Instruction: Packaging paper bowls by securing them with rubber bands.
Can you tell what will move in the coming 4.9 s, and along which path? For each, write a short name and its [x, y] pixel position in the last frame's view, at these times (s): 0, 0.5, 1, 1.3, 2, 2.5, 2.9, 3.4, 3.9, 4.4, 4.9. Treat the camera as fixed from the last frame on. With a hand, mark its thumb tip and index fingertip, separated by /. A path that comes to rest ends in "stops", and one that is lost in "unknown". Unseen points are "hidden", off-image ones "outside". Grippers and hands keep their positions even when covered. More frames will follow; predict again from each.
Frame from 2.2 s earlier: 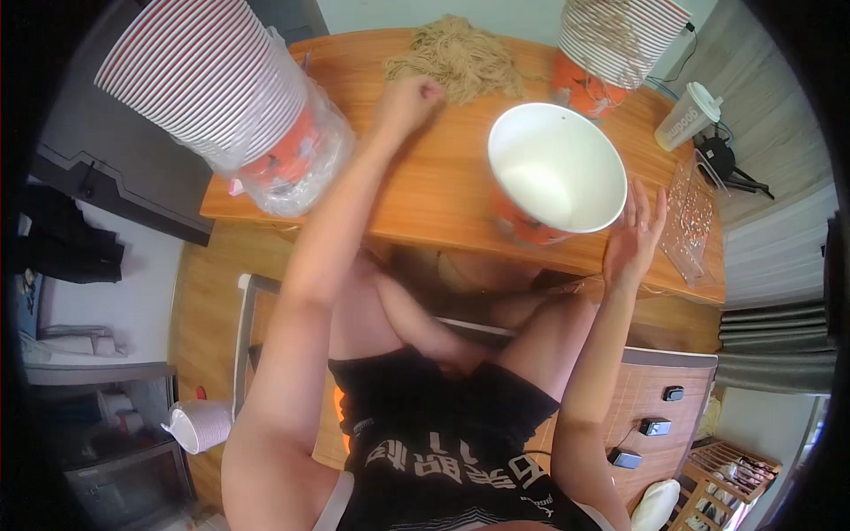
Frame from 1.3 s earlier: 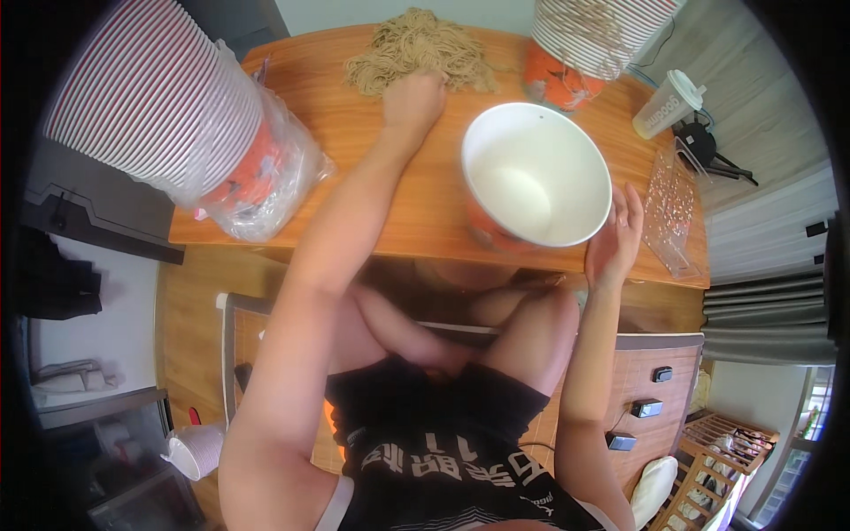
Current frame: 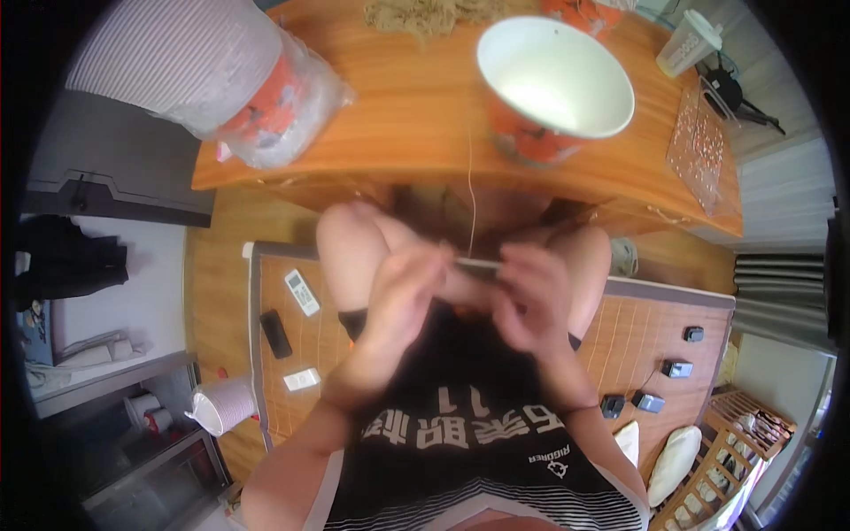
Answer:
piece of tan twine: [473, 219] [471, 188] [473, 182] [482, 189] [469, 183] [471, 185] [472, 186] [534, 160] [523, 155] [519, 146] [525, 147]
left hand: [431, 255]/[443, 258] [444, 184]/[463, 179] [436, 208]/[441, 201] [520, 254]/[518, 201] [498, 215]/[501, 208] [508, 221]/[509, 214] [519, 218]/[519, 211] [527, 170]/[520, 169] [514, 164]/[509, 163] stops
right hand: [495, 285]/[503, 263] [464, 245]/[483, 210] [497, 231]/[502, 227] [516, 242]/[521, 237] [523, 228]/[536, 178] [533, 217]/[544, 212] [551, 188]/[557, 202] [583, 145]/[585, 133] [573, 149]/[574, 137] [570, 150]/[575, 138] [559, 149]/[569, 140]

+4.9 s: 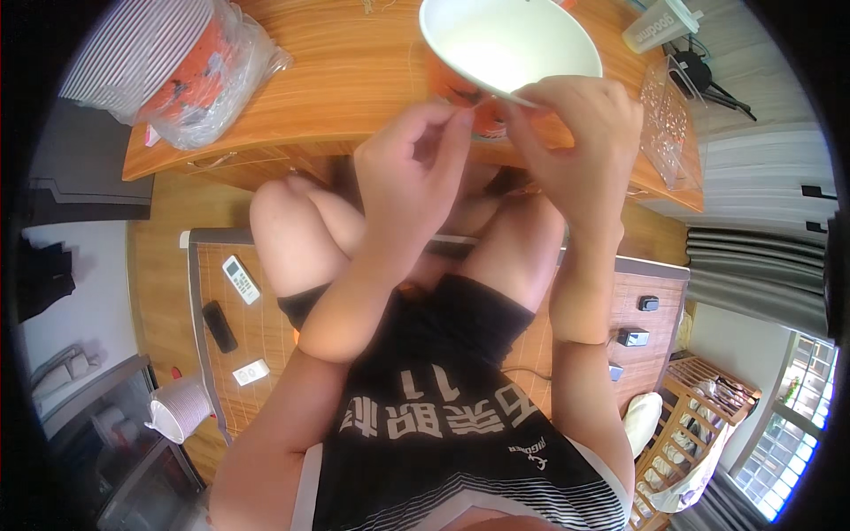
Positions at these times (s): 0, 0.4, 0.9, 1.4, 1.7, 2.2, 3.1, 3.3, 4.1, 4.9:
piece of tan twine: [475, 106] [478, 108] [497, 115] [494, 117] [489, 110] [481, 114] [465, 101] [468, 105] [472, 108] [480, 111]
left hand: [463, 118]/[454, 119] [468, 122]/[460, 124] [488, 129]/[482, 123] [482, 125]/[478, 118] [479, 126]/[474, 118] [454, 123]/[453, 117] [455, 109]/[456, 107] [455, 112]/[456, 108] [463, 113]/[475, 120] [477, 117]/[480, 115]
right hand: [514, 109]/[527, 99] [499, 112]/[518, 104] [534, 80]/[516, 75] [502, 94]/[496, 98] [510, 82]/[508, 86] [505, 129]/[503, 117] [463, 123]/[450, 107] [460, 132]/[455, 122] [463, 138]/[481, 128] [477, 139]/[486, 126]

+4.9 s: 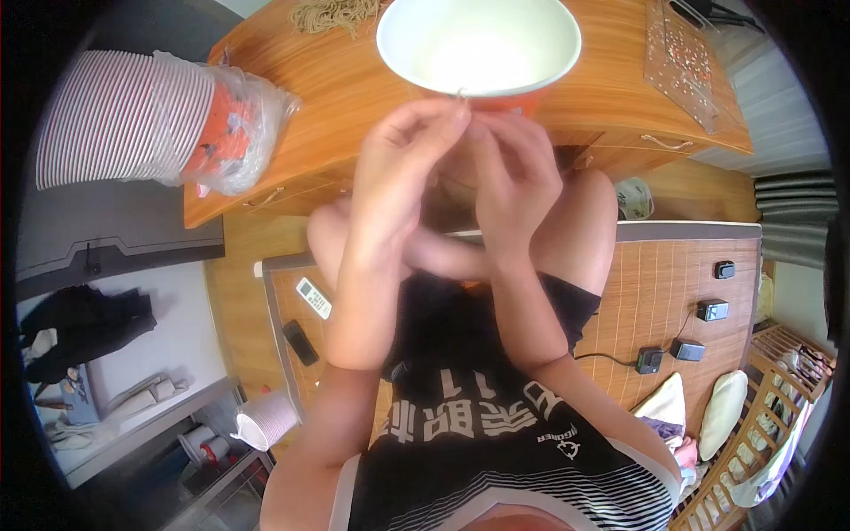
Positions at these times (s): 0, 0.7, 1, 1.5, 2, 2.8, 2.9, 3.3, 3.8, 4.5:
orange and white paper bowl: [479, 53] [472, 49] [463, 44] [463, 47] [466, 53] [458, 53] [461, 53] [459, 59] [463, 46] [465, 44]
piece of tan twine: [464, 101] [463, 98] [465, 98] [469, 98] [474, 98] [480, 95] [480, 95] [458, 95] [432, 84] [446, 68]
left hand: [456, 108]/[467, 104] [456, 111]/[455, 97] [462, 115]/[463, 99] [456, 118]/[455, 101] [446, 105]/[447, 96] [471, 113]/[459, 95] [474, 113]/[459, 95] [440, 102]/[436, 93] [410, 84]/[409, 79] [406, 47]/[399, 42]
right hand: [471, 128]/[476, 113] [488, 121]/[478, 105] [474, 101]/[462, 88] [484, 109]/[470, 99] [493, 106]/[487, 91] [496, 90]/[490, 94] [497, 90]/[491, 95] [487, 93]/[472, 87] [469, 94]/[457, 87] [489, 90]/[475, 76]

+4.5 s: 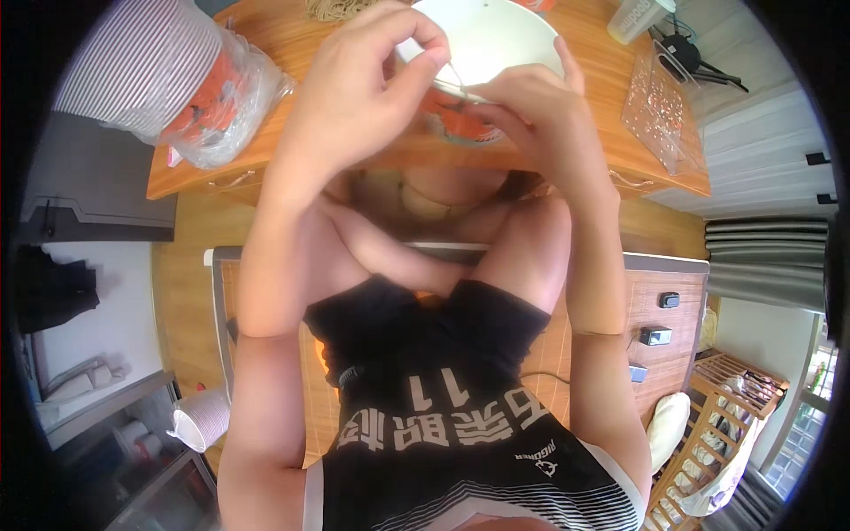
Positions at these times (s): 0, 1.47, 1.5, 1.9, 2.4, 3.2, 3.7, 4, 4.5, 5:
orange and white paper bowl: [478, 62] [485, 48] [485, 48] [485, 48] [485, 48] [482, 48] [482, 47] [481, 44] [471, 50] [485, 46]
piece of tan twine: [458, 80] [392, 45] [392, 48] [415, 58] [418, 48] [414, 46] [415, 45] [418, 41] [415, 36] [422, 31]
left hand: [435, 52]/[428, 46] [320, 101]/[349, 50] [320, 102]/[348, 51] [398, 154]/[384, 105] [445, 142]/[452, 126] [437, 105]/[430, 91] [443, 95]/[441, 83] [455, 94]/[451, 83] [451, 95]/[442, 89] [437, 70]/[445, 79]
right hand: [486, 108]/[478, 93] [401, 177]/[431, 114] [395, 174]/[423, 115] [450, 173]/[449, 160] [495, 137]/[492, 112] [491, 90]/[485, 79] [496, 80]/[487, 67] [478, 62]/[472, 63] [475, 62]/[488, 58] [439, 101]/[446, 104]

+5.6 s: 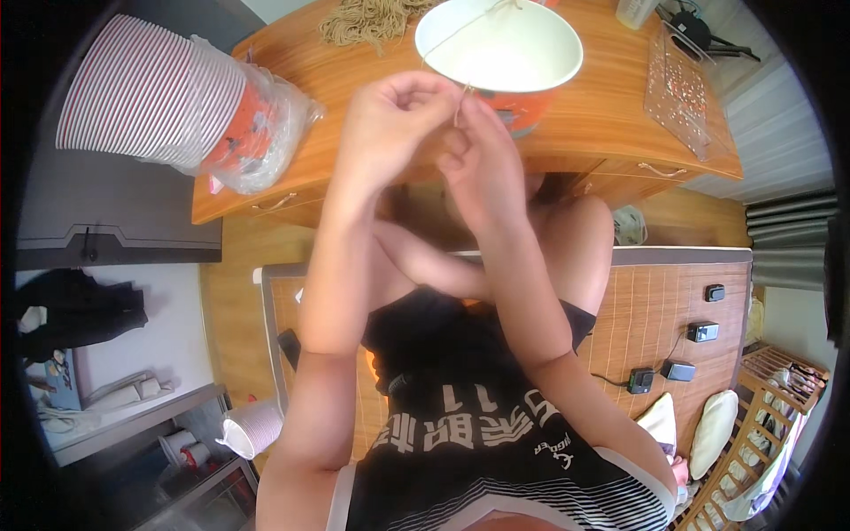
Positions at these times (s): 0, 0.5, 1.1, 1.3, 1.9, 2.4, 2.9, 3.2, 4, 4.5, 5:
orange and white paper bowl: [499, 58] [490, 55] [476, 45] [474, 45] [477, 45] [482, 50] [486, 52] [486, 53] [489, 53] [489, 58] [478, 61]
left hand: [455, 92]/[457, 93] [450, 88]/[441, 83] [461, 92]/[459, 91] [462, 88]/[461, 89] [448, 83]/[454, 83] [436, 77]/[440, 78] [442, 81]/[444, 84] [446, 83]/[443, 85] [458, 95]/[453, 92] [475, 116]/[472, 108] [467, 118]/[467, 102]
right hand: [471, 100]/[457, 98] [479, 111]/[467, 103] [477, 108]/[486, 95] [473, 108]/[465, 100] [457, 101]/[452, 84] [461, 100]/[450, 88] [456, 107]/[449, 86] [464, 115]/[453, 92] [469, 121]/[477, 111] [498, 112]/[493, 104] [491, 113]/[482, 101]

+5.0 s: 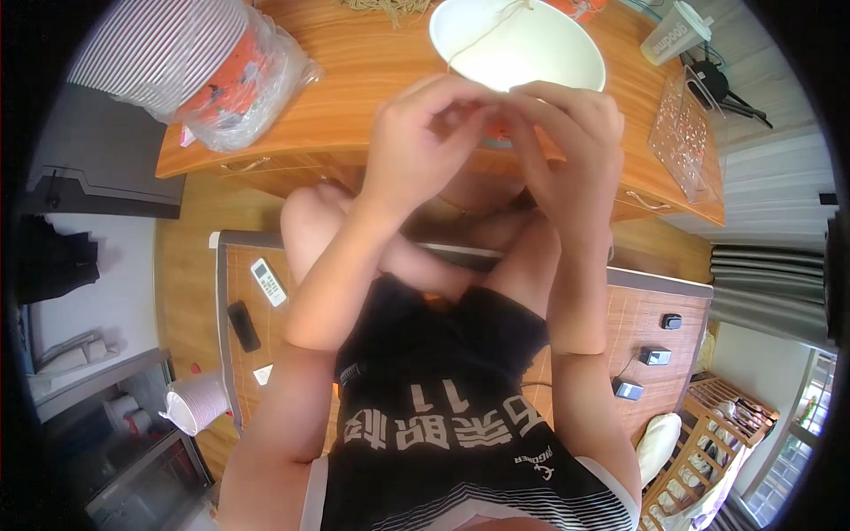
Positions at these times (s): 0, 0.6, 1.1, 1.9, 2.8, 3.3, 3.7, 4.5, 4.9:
orange and white paper bowl: [515, 60] [512, 62] [514, 60] [500, 64] [486, 53] [486, 58] [489, 56] [526, 46] hidden
piece of tan twine: [471, 46] [469, 50] [471, 48] [469, 45] [465, 30] [460, 42] [471, 30] hidden hidden
left hand: [484, 113]/[490, 98] [483, 111]/[491, 96] [483, 108]/[485, 97] [469, 95]/[475, 86] [478, 93]/[486, 82] [477, 98]/[482, 84] [462, 80]/[467, 69] [411, 32]/[399, 15] unknown
right hand: [513, 115]/[510, 101] [519, 110]/[516, 100] [512, 106]/[512, 95] [509, 107]/[505, 94] [515, 97]/[510, 98] [506, 88]/[502, 92] [499, 86]/[493, 87] [566, 123]/[569, 102] unknown

